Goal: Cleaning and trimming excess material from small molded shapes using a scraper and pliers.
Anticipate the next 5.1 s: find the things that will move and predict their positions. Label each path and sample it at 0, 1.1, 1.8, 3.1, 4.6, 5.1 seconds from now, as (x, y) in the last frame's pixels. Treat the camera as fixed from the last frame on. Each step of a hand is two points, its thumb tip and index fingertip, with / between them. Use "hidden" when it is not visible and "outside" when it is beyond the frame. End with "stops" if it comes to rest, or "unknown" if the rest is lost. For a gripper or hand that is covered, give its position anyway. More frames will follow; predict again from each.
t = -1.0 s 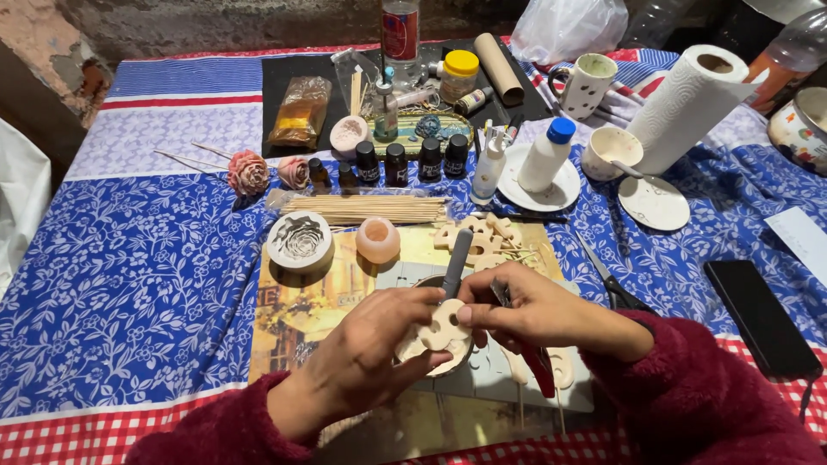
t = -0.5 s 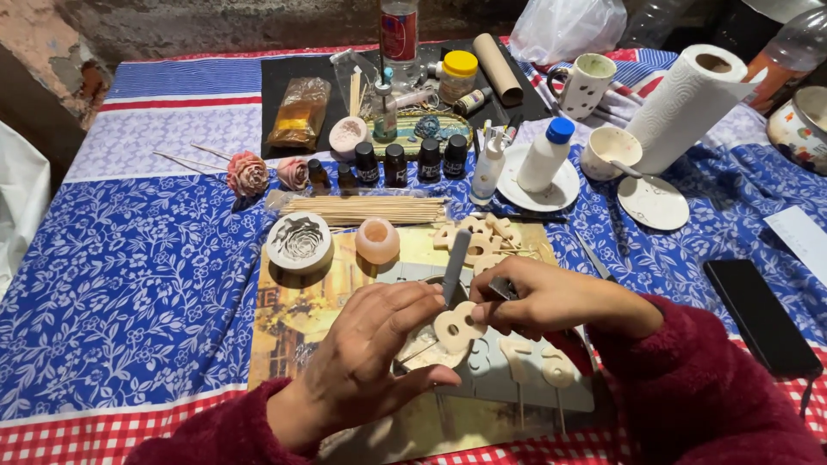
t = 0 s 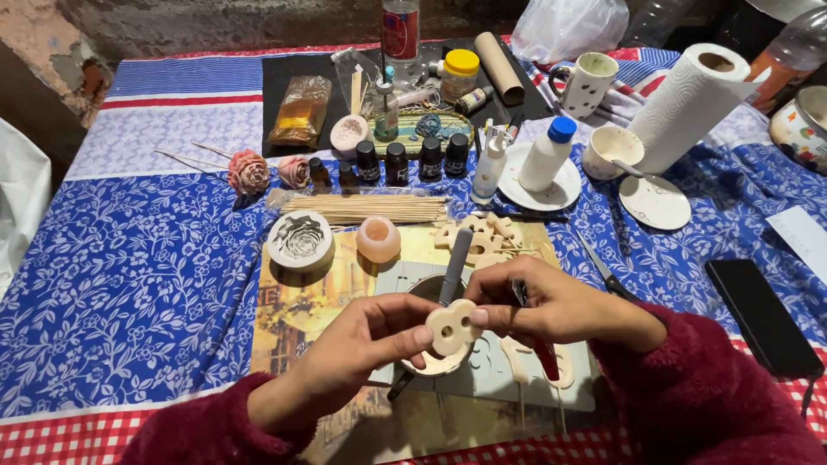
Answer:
cream molded number 8: (454, 327) (464, 317) (452, 322) (440, 314) (436, 306) (442, 310)
red utility knife: (538, 336) (532, 313) (532, 329) (502, 369) (523, 360) (523, 360)
black-handled scissors: (610, 282) (610, 282) (610, 282) (610, 282) (610, 287) (645, 263)
left hand: (427, 333)/(448, 321) (413, 309)/(418, 278) (433, 338)/(442, 322) (436, 344)/(424, 292) (437, 336)/(422, 290) (441, 341)/(429, 294)
right hand: (474, 320)/(477, 327) (476, 306)/(487, 317) (471, 312)/(471, 316) (464, 365)/(443, 281) (616, 297)/(637, 291) (659, 274)/(635, 260)

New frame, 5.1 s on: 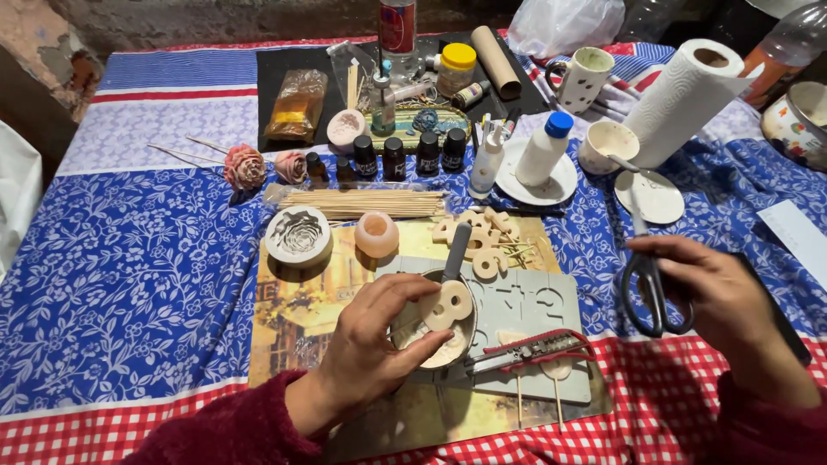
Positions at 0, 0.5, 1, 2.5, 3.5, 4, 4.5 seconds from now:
cream molded number 8: (446, 305) (451, 311) (451, 315) (452, 312) (452, 313) (533, 228) (487, 233)
black-handled scissors: (645, 258) (686, 305) (591, 350) (619, 278) (638, 269) stops
left hand: (445, 336)/(433, 289) (448, 342)/(438, 295) (448, 346)/(440, 299) (450, 342)/(441, 304) (449, 348)/(438, 293) (413, 305)/(414, 292) (448, 330)/(431, 291)
right hand: (658, 269)/(634, 255) (622, 295)/(674, 264) (552, 353)/(558, 323) (601, 282)/(641, 305) (470, 314)/(458, 303) (536, 216)/(511, 211) (485, 222)/(478, 216)

